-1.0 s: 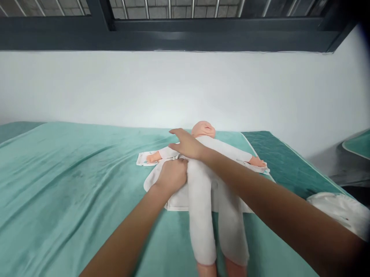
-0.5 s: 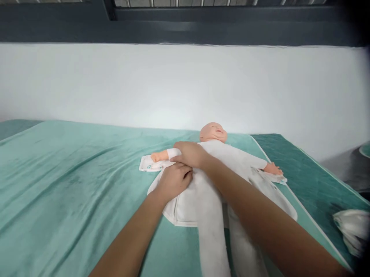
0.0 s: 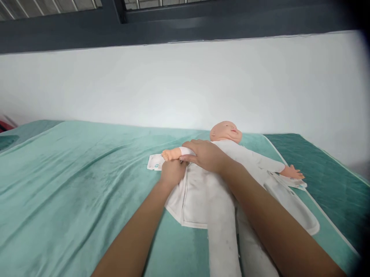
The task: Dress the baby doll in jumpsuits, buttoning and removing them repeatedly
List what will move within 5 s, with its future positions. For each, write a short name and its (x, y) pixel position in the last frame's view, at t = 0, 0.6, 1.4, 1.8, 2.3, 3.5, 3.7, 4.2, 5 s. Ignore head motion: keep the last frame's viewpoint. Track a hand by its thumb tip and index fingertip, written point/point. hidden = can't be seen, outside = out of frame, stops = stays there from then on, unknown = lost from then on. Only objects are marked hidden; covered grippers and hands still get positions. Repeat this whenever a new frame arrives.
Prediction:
baby doll with white cloth body: (234, 178) (236, 179) (233, 183) (232, 185) (236, 186) (230, 191) (232, 193) (239, 199) (239, 199)
white printed baby jacket: (225, 183) (229, 183) (229, 184) (227, 184) (225, 180) (220, 176) (221, 177) (216, 174) (214, 172)
left hand: (184, 159)/(184, 163) (175, 155)/(173, 155) (194, 159)/(195, 163) (194, 159)/(194, 154) (188, 160)/(186, 158) (223, 151)/(223, 155) (250, 160)/(247, 162) (218, 209)/(210, 182) (248, 212)/(244, 212)
right hand: (181, 156)/(184, 152) (193, 156)/(195, 155) (197, 155)/(195, 157) (195, 153)/(193, 148) (255, 154)/(256, 147) (245, 164)/(245, 149) stops

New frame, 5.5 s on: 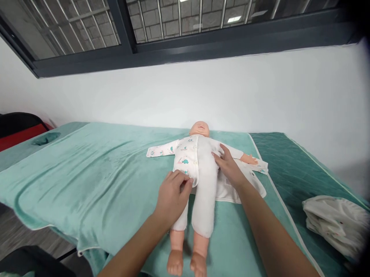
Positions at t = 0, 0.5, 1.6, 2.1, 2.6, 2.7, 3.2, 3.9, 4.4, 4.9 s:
white printed baby jacket: (200, 162) hidden (213, 165) (217, 162) (210, 158) (208, 157) (201, 156) (196, 159) stops
left hand: (190, 178)/(189, 187) (231, 145)/(233, 144) (230, 148)/(233, 144) (224, 151)/(226, 150) (221, 151)/(221, 147) (218, 146)/(217, 145) (213, 136)/(215, 133) (171, 166)/(175, 163) (172, 188)/(174, 187) (166, 188)/(169, 181)

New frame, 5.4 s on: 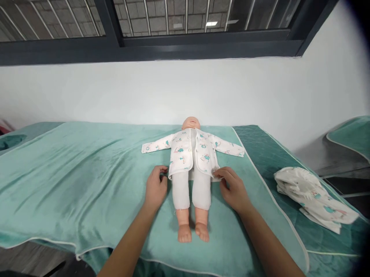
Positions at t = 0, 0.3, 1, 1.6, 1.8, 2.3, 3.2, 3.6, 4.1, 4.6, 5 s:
white printed baby jacket: (193, 152) (193, 152) (195, 148) (196, 150) (194, 150) (193, 143) (194, 145) (193, 145) (193, 148) stops
white printed baby pants: (311, 196) (311, 196) (311, 196) (311, 196) (311, 196) (311, 196) (311, 196) (311, 196) (311, 196) (297, 185) (272, 203)
left hand: (163, 177)/(168, 170) (167, 166)/(169, 163) (179, 141)/(182, 140) (152, 141)/(146, 139) (155, 141)/(146, 135) (193, 167)/(195, 145) (188, 157)/(190, 154) (164, 142)/(162, 143) (159, 166)/(161, 163) (168, 168)/(172, 164) (198, 180)/(200, 172)
right hand: (223, 180)/(214, 176) (229, 160)/(226, 156) (218, 138)/(210, 140) unknown

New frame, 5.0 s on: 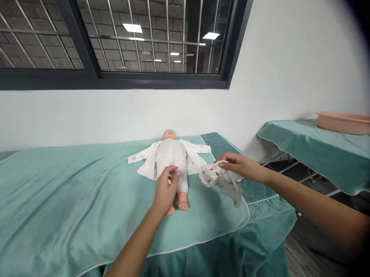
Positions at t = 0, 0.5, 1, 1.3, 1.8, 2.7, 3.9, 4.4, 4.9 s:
white printed baby pants: (223, 179) (179, 187) (167, 177) (159, 171) (164, 182) (171, 181) (171, 182) (165, 184) (167, 180)
left hand: (177, 174)/(178, 169) (164, 160)/(172, 157) (152, 142)/(153, 143) (133, 129)/(134, 133) (155, 157)/(160, 156) (163, 145)/(162, 154) (166, 175)/(173, 169) (166, 154)/(167, 150) (162, 155)/(164, 168)
right hand: (221, 166)/(224, 166) (180, 175)/(184, 175) (163, 155)/(166, 148) (153, 156)/(161, 149) (162, 138)/(173, 142) (176, 148)/(171, 156) (177, 147)/(170, 149) (167, 176)/(159, 180) (172, 154)/(167, 166)

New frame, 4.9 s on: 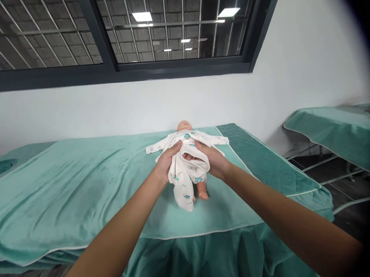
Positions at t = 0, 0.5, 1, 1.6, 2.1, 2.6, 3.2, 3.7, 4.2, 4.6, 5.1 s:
baby doll with white cloth body: (187, 146) (187, 146) (187, 146) (192, 152) (190, 151) (191, 149) stops
white printed baby pants: (187, 167) (185, 172) (197, 205) (195, 202) (194, 193) (194, 183) (192, 179) (188, 179) (190, 177) (188, 177) (190, 175)
left hand: (184, 140)/(185, 154) (196, 147)/(197, 151) (210, 187)/(205, 188) (210, 186)/(209, 185) (202, 181)/(204, 175) (198, 164)/(202, 161) (198, 164)/(194, 163) (189, 152)/(185, 156) (189, 165)/(189, 161) (186, 159)/(187, 156) (185, 158)/(189, 158)
right hand: (194, 140)/(188, 152) (196, 148)/(186, 154) (205, 189)/(202, 191) (212, 183)/(210, 185) (212, 175)/(210, 172) (213, 170)/(210, 166) (213, 163)/(212, 161) (194, 163)/(193, 156) (191, 159)/(194, 157) (188, 162)/(185, 162) (188, 171)/(183, 168)

